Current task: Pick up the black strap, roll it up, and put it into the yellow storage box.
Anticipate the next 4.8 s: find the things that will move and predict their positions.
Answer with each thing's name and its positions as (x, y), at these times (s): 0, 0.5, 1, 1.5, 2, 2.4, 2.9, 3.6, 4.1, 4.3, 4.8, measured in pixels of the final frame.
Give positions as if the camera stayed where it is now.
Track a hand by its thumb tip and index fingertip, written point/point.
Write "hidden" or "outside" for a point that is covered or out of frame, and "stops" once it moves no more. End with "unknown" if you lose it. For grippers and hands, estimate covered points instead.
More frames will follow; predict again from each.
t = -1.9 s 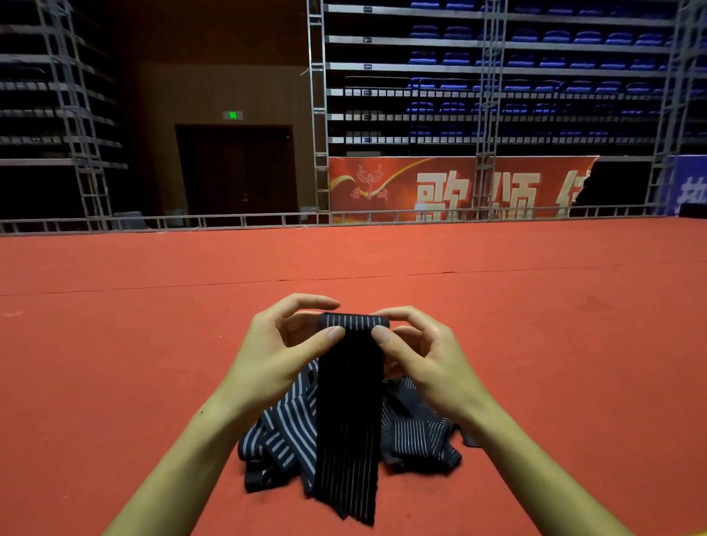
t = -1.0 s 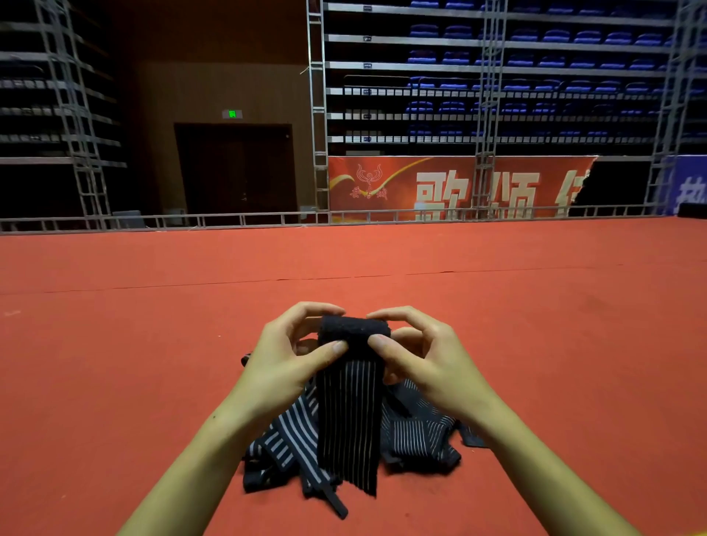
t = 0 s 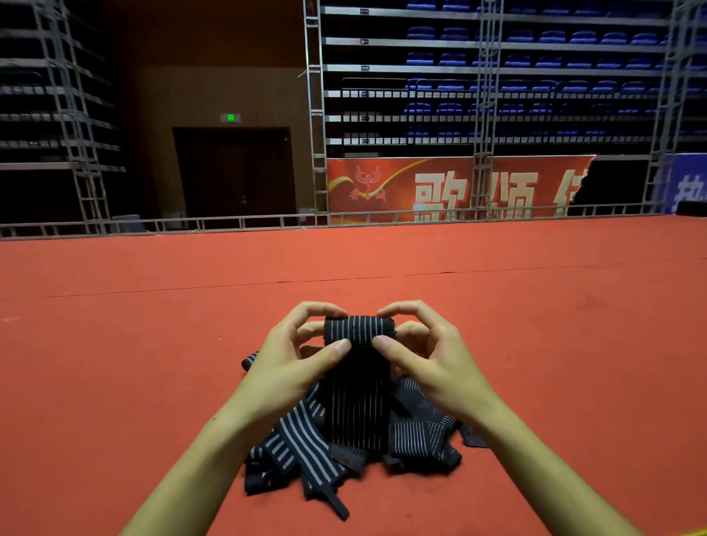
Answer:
black strap with thin stripes: (358, 370) (355, 366) (359, 354) (358, 347) (359, 344) (394, 344) (574, 391) outside outside outside outside
left hand: (344, 344)/(342, 320) (345, 331)/(345, 316) (350, 347)/(345, 320) (347, 343)/(341, 316) (354, 343)/(347, 316) (389, 356)/(380, 326) (564, 410)/(545, 370) outside outside outside outside
right hand: (378, 341)/(381, 319) (381, 357)/(377, 325) (379, 346)/(378, 319) (376, 357)/(379, 313) (380, 360)/(377, 327) (406, 369)/(411, 320) (593, 418)/(599, 366) outside outside outside outside

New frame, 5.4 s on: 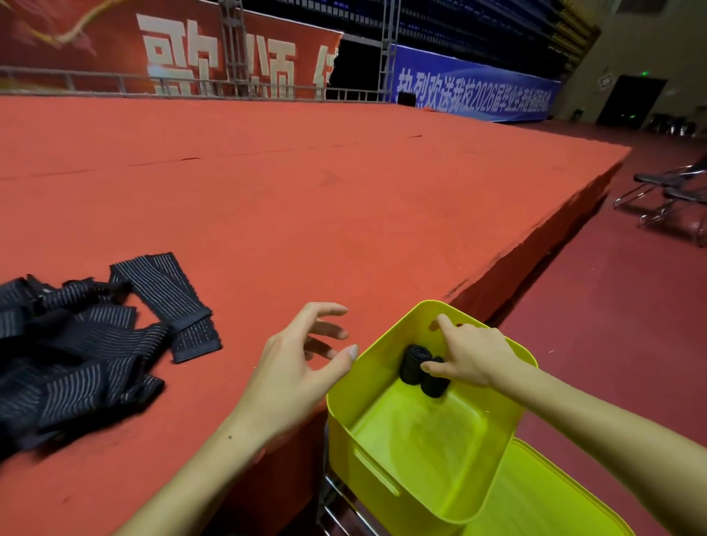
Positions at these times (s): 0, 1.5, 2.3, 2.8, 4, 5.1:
left hand: (354, 348)/(348, 314) outside outside outside outside unknown
right hand: (419, 362)/(437, 324) outside outside outside outside outside

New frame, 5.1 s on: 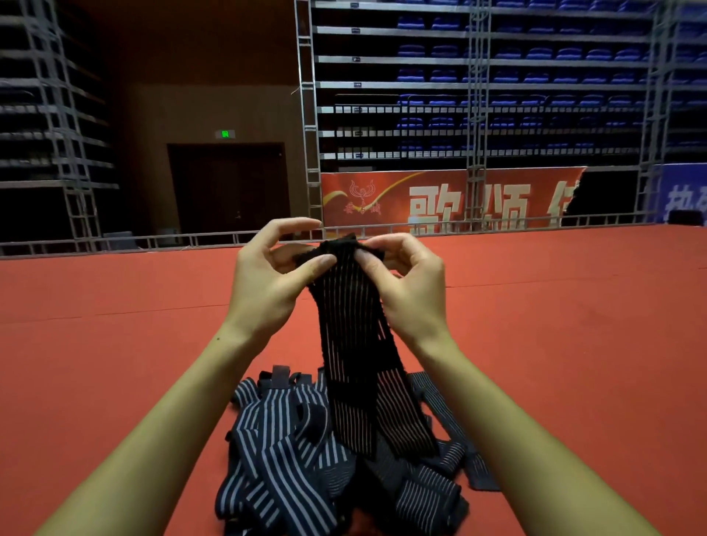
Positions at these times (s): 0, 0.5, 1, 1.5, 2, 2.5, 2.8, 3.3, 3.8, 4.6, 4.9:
black strap with thin stripes: (360, 348) (363, 352) (350, 377) (350, 396) (354, 393) (352, 382) (350, 370) (344, 387) (342, 399) (341, 427) (337, 417)
left hand: (328, 261)/(317, 230) (269, 252)/(261, 231) (331, 281)/(322, 254) (332, 297)/(335, 280) (341, 302)/(333, 270) (338, 300)/(327, 268) (338, 328)/(320, 286) (328, 316)/(320, 288) (328, 317)/(327, 307) (321, 340)/(324, 341) (321, 343)/(322, 333)
right hand: (359, 254)/(367, 243) (399, 261)/(402, 256) (363, 296)/(365, 291) (360, 303)/(365, 302) (362, 297)/(374, 283) (359, 300)/(384, 246) (357, 290)/(382, 237) (362, 323)/(367, 289) (368, 317)/(365, 307) (359, 354)/(361, 346) (354, 353)/(353, 343)

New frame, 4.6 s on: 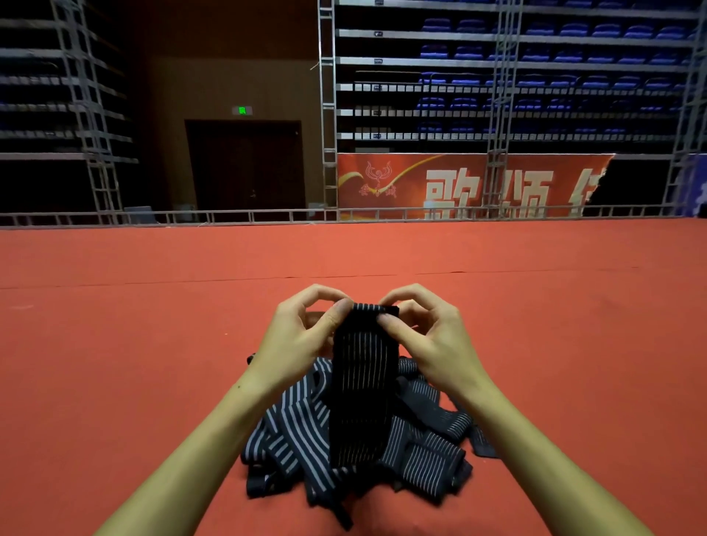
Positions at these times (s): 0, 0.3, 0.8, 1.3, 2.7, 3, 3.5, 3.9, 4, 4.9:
black strap with thin stripes: (363, 381) (360, 372) (363, 376) (370, 380) (363, 393) (365, 366) (366, 355) (372, 345) (374, 344) (377, 342)
left hand: (347, 303)/(349, 305) (348, 306)/(347, 297) (347, 304)/(345, 311) (353, 325)/(351, 300) (347, 330)/(348, 313) (353, 319)/(351, 290) (350, 301)/(353, 296) (358, 314)/(359, 294) (359, 313)/(358, 290) (356, 309)/(361, 297)
right hand: (381, 318)/(384, 310) (377, 317)/(377, 307) (381, 317)/(384, 305) (388, 329)/(388, 310) (378, 344)/(383, 322) (383, 313)/(384, 299) (377, 319)/(383, 295) (385, 305)/(385, 293) (386, 307)/(387, 292) (389, 328)/(392, 302)

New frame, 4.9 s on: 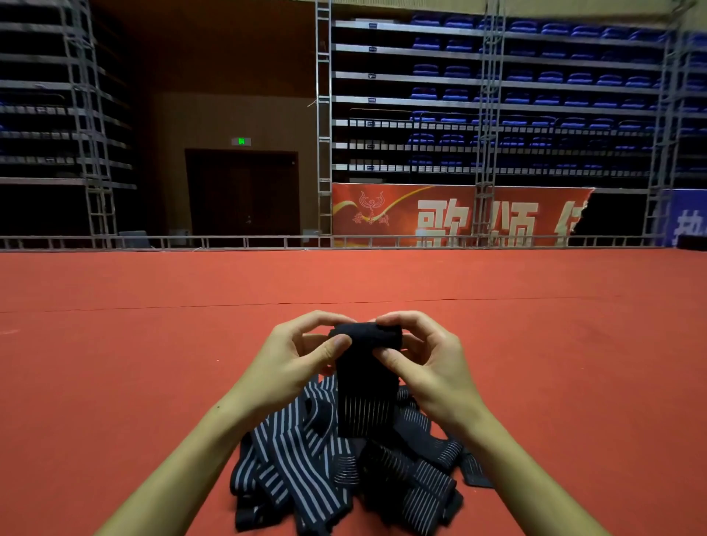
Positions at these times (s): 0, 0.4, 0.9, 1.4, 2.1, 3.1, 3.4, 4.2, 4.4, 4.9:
black strap with thin stripes: (367, 368) (361, 367) (364, 361) (364, 353) (361, 359) (348, 381) (349, 378) (331, 358) (331, 359) (347, 359)
left hand: (347, 336)/(353, 325) (343, 350)/(350, 329) (347, 340)/(354, 325) (349, 347)/(349, 324) (354, 369)/(355, 338) (344, 377)/(346, 358) (349, 378)/(347, 354) (330, 363)/(326, 333) (330, 368)/(325, 335) (343, 372)/(340, 338)
right hand: (379, 354)/(381, 330) (381, 342)/(379, 328) (378, 360)/(380, 331) (379, 352)/(381, 329) (376, 360)/(377, 339) (359, 398)/(360, 365) (358, 389)/(361, 361) (369, 409)/(380, 374) (377, 365)/(382, 346) (360, 361)/(356, 353)

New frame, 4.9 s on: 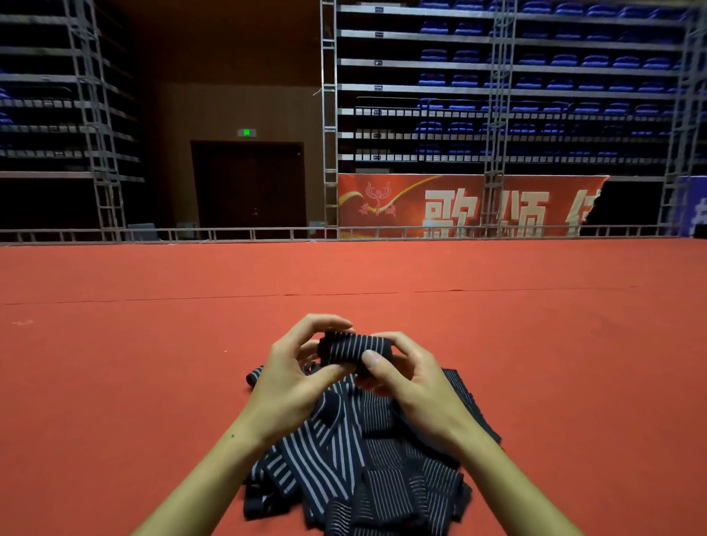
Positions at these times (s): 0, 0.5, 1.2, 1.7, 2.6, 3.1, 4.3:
black strap with thin stripes: (355, 350) (366, 362) outside outside outside outside outside
left hand: (351, 364)/(347, 329) (358, 368)/(354, 339) (666, 520)/(636, 471) outside outside outside (399, 487)/(386, 439)
right hand: (368, 352)/(364, 344) (378, 385)/(382, 342) outside outside outside outside (454, 484)/(464, 446)

